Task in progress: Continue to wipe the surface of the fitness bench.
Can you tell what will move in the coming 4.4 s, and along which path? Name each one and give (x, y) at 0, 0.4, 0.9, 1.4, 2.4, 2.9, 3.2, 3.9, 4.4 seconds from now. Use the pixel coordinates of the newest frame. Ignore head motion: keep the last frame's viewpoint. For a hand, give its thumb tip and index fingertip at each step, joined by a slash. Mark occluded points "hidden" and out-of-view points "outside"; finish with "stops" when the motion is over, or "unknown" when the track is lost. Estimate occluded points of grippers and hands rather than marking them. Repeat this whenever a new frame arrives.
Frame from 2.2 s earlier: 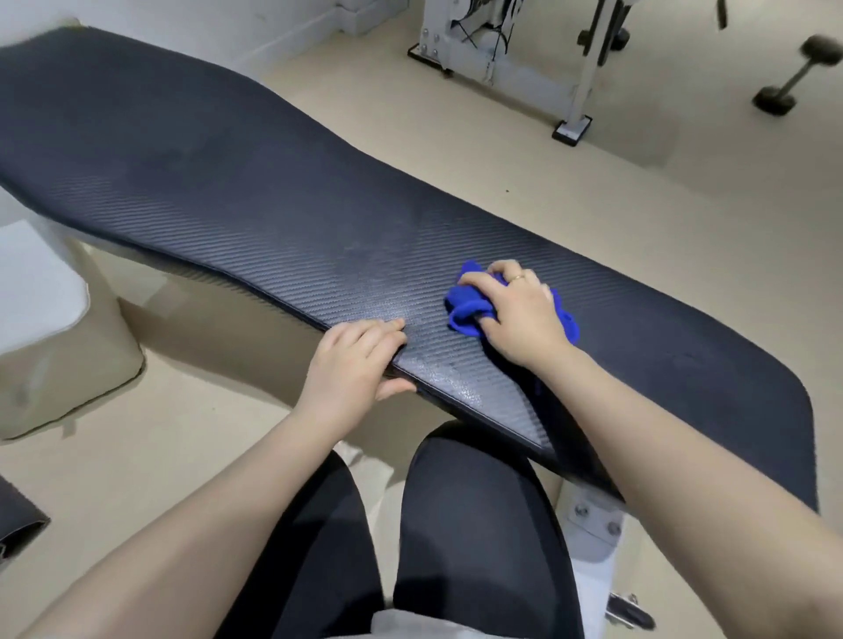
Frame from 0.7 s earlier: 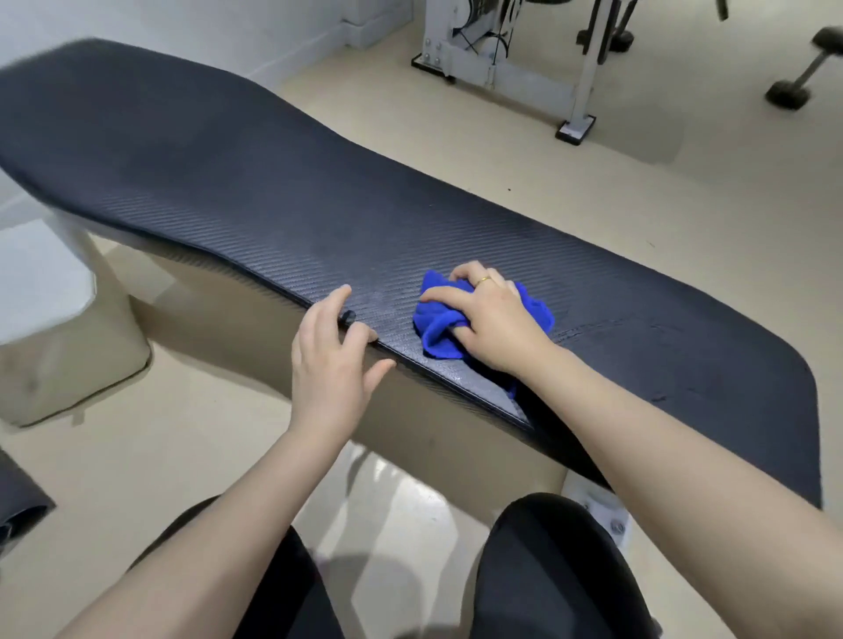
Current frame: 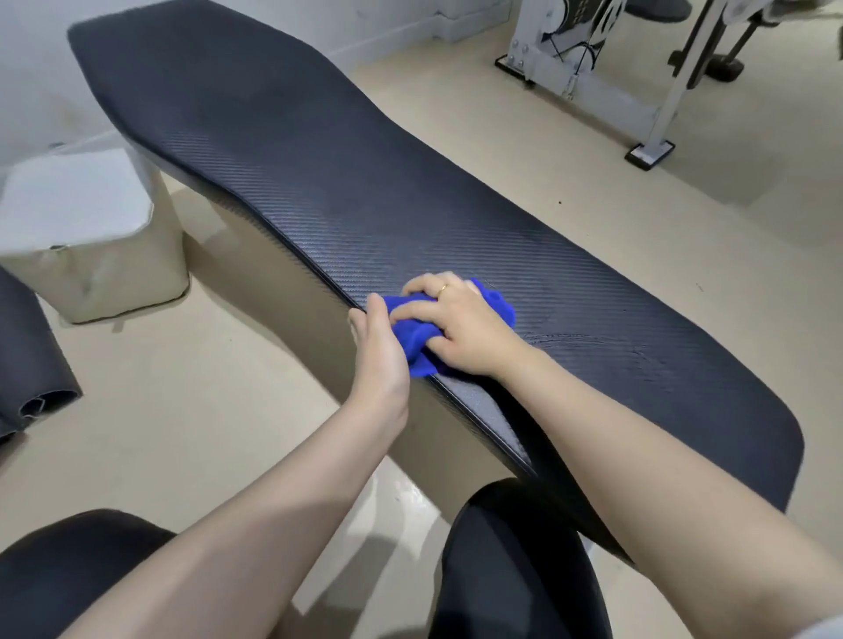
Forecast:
blue towel: (435, 327) (519, 329) (549, 293) (522, 374) (568, 425) (600, 371) (638, 306) (656, 366) (587, 394)
left hand: (378, 287)/(387, 301) (406, 289)/(344, 312) (415, 293)/(342, 309) (412, 302)/(346, 311) (453, 354)/(402, 365) (454, 357)/(398, 367) (452, 360)/(398, 367) (454, 358)/(397, 369) (456, 349)/(405, 362)
right hand: (434, 329)/(394, 319) (515, 331)/(478, 311) (547, 294)/(520, 268) (515, 374)/(474, 350) (559, 447)/(546, 400) (598, 380)/(573, 344) (643, 311)/(627, 275) (659, 379)/(637, 339) (597, 419)/(573, 371)

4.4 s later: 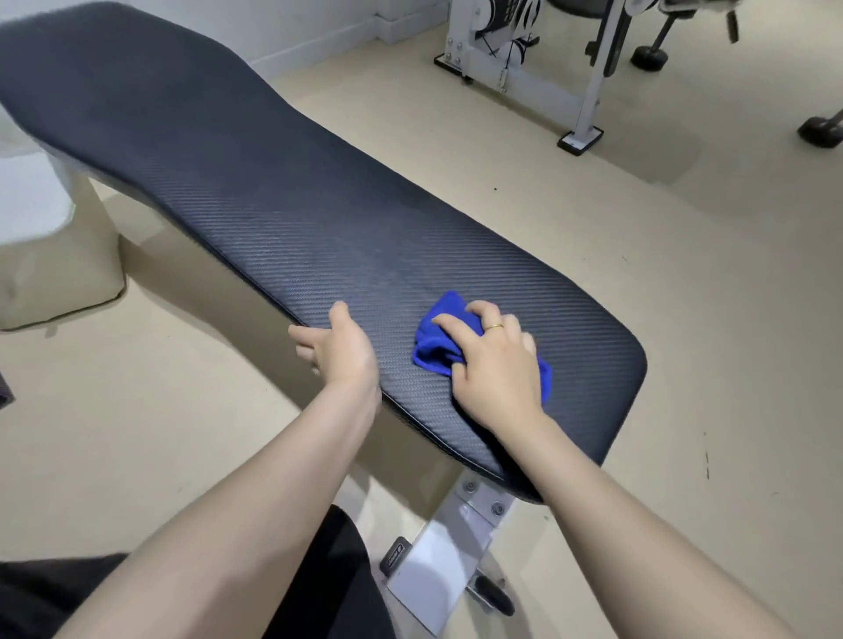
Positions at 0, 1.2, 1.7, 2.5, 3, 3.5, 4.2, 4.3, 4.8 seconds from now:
blue towel: (453, 337) (505, 403) (533, 401) (568, 344) (564, 325) (636, 363) (611, 454) (611, 485) (623, 429)
left hand: (334, 306)/(296, 326) (376, 350)/(321, 354) (373, 355)/(321, 356) (364, 353)/(315, 352) (359, 350)/(310, 350) (365, 356)/(313, 354) (436, 397)/(392, 412) (431, 401)/(386, 415) (441, 384)/(372, 407)
right hand: (462, 358)/(440, 318) (526, 420)/(495, 379) (551, 417)/(518, 380) (582, 358)/(548, 325) (573, 337)/(546, 306) (647, 387)/(679, 334) (622, 431)/(608, 412) (619, 457)/(605, 436) (640, 413)/(629, 397)

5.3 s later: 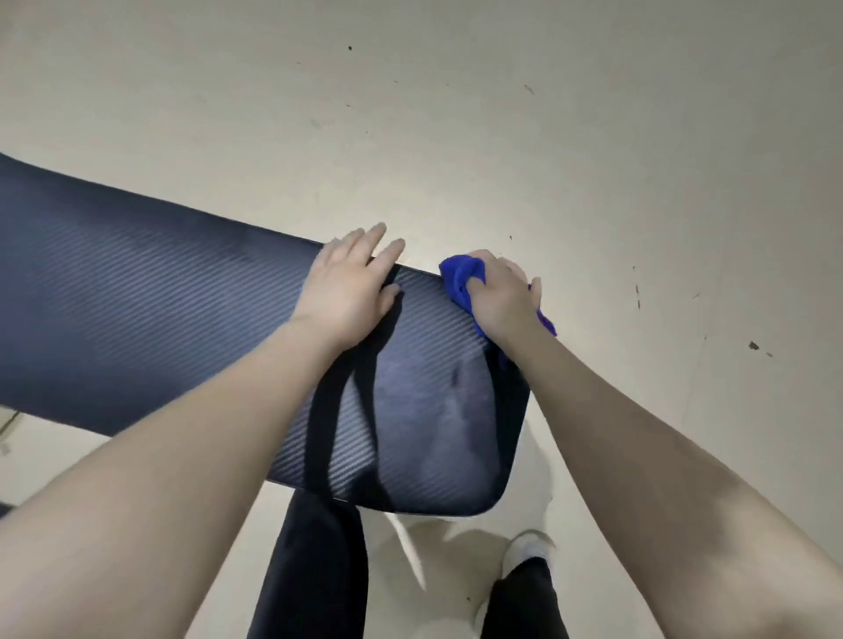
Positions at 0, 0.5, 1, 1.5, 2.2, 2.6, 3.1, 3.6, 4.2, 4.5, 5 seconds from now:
blue towel: (466, 281) (453, 284) (352, 259) (334, 249) (363, 251) (296, 236) (151, 202) (67, 179) (31, 165) outside outside
left hand: (393, 286)/(394, 238) (365, 280)/(359, 247) (263, 233)/(277, 226) (263, 237)/(247, 225) (264, 239)/(244, 229) (183, 207)/(191, 188) (8, 150)/(47, 148) outside/(29, 148) outside outside outside
right hand: (481, 280)/(461, 266) (453, 282)/(459, 281) (355, 256)/(359, 232) (338, 240)/(348, 233) (363, 248)/(369, 240) (300, 231)/(309, 225) (155, 210)/(151, 185) (69, 184)/(74, 166) (35, 156)/(40, 158) outside outside

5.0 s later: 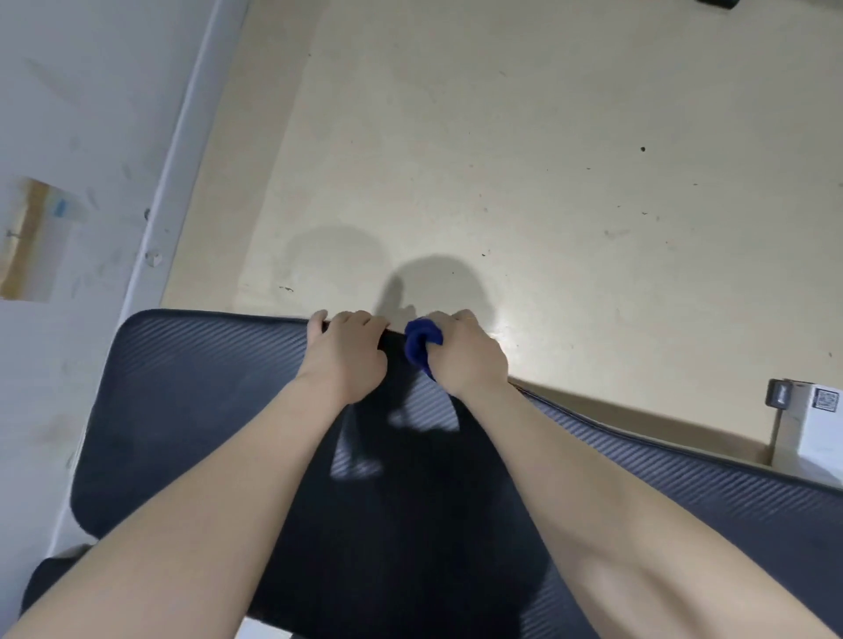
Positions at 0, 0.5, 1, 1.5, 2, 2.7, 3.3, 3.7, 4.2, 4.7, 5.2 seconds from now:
blue towel: (420, 343) (312, 323) (217, 317) (137, 314) (104, 391) (82, 475) (173, 548) (213, 576) (272, 610) outside outside
left hand: (369, 340)/(388, 312) (285, 335)/(305, 301) (166, 339)/(197, 310) (94, 372)/(114, 341) (45, 454)/(73, 432) (42, 506)/(55, 486) (91, 594)/(107, 566) outside/(163, 613) outside outside outside/(283, 613)
right hand: (435, 338)/(425, 324) (327, 316)/(320, 319) (225, 304)/(229, 312) (133, 307)/(148, 314) (86, 395)/(116, 380) (82, 490)/(90, 476) (221, 598)/(234, 584) (265, 626)/(265, 605) outside/(306, 623) outside outside

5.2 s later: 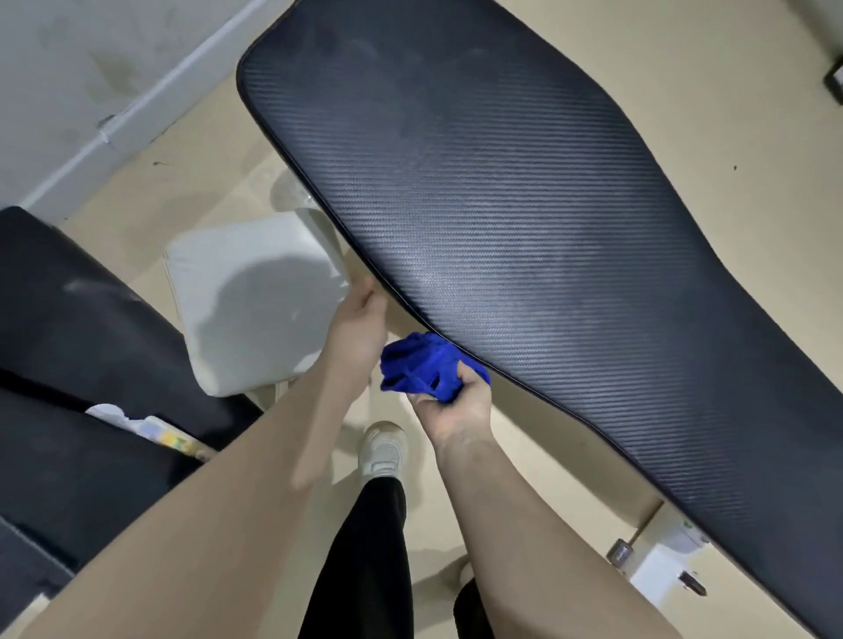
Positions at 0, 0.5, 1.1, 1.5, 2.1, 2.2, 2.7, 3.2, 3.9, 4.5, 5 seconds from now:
blue towel: (425, 365) (487, 390) (576, 441) (606, 458) (654, 481) (690, 518) (694, 529) (710, 563) outside outside outside
left hand: (380, 295)/(394, 277) (406, 299)/(375, 272) (539, 387)/(509, 376) (564, 396)/(561, 403) (571, 399)/(562, 404) (573, 403)/(567, 408) (657, 469)/(658, 471) (719, 541)/(659, 488) outside (831, 622)/(825, 629) (773, 638)/(790, 626)
right hand: (438, 371)/(432, 344) (490, 390)/(494, 374) (593, 437)/(579, 412) (625, 472)/(616, 449) (660, 496)/(674, 489) (713, 503)/(676, 497) (708, 551)/(721, 541) (746, 590)/(727, 560) outside outside outside

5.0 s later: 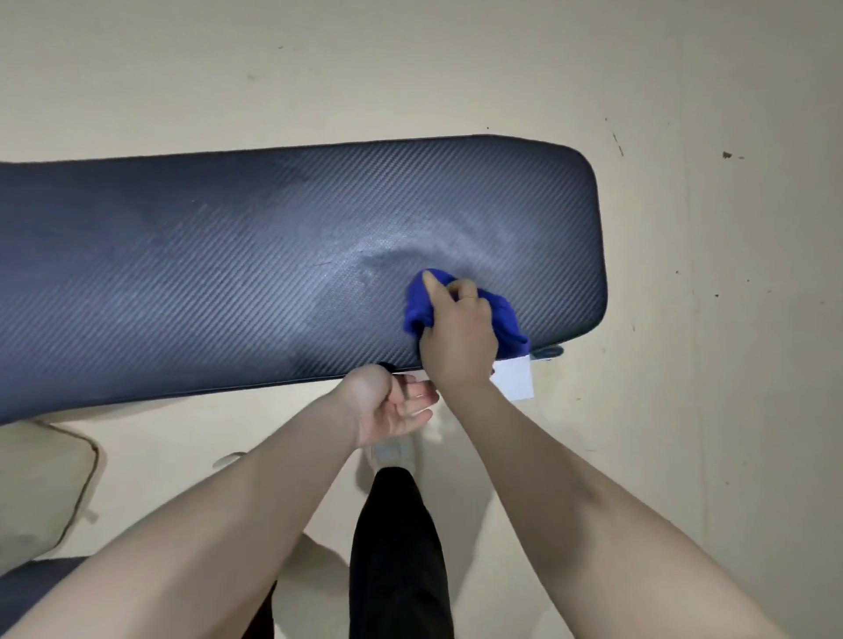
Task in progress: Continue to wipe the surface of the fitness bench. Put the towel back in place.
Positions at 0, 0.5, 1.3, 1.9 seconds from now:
blue towel: (454, 311) (107, 436) outside outside
left hand: (386, 415)/(414, 383) (97, 474)/(107, 439) outside outside
right hand: (440, 318)/(431, 268) (105, 409)/(106, 388) outside outside

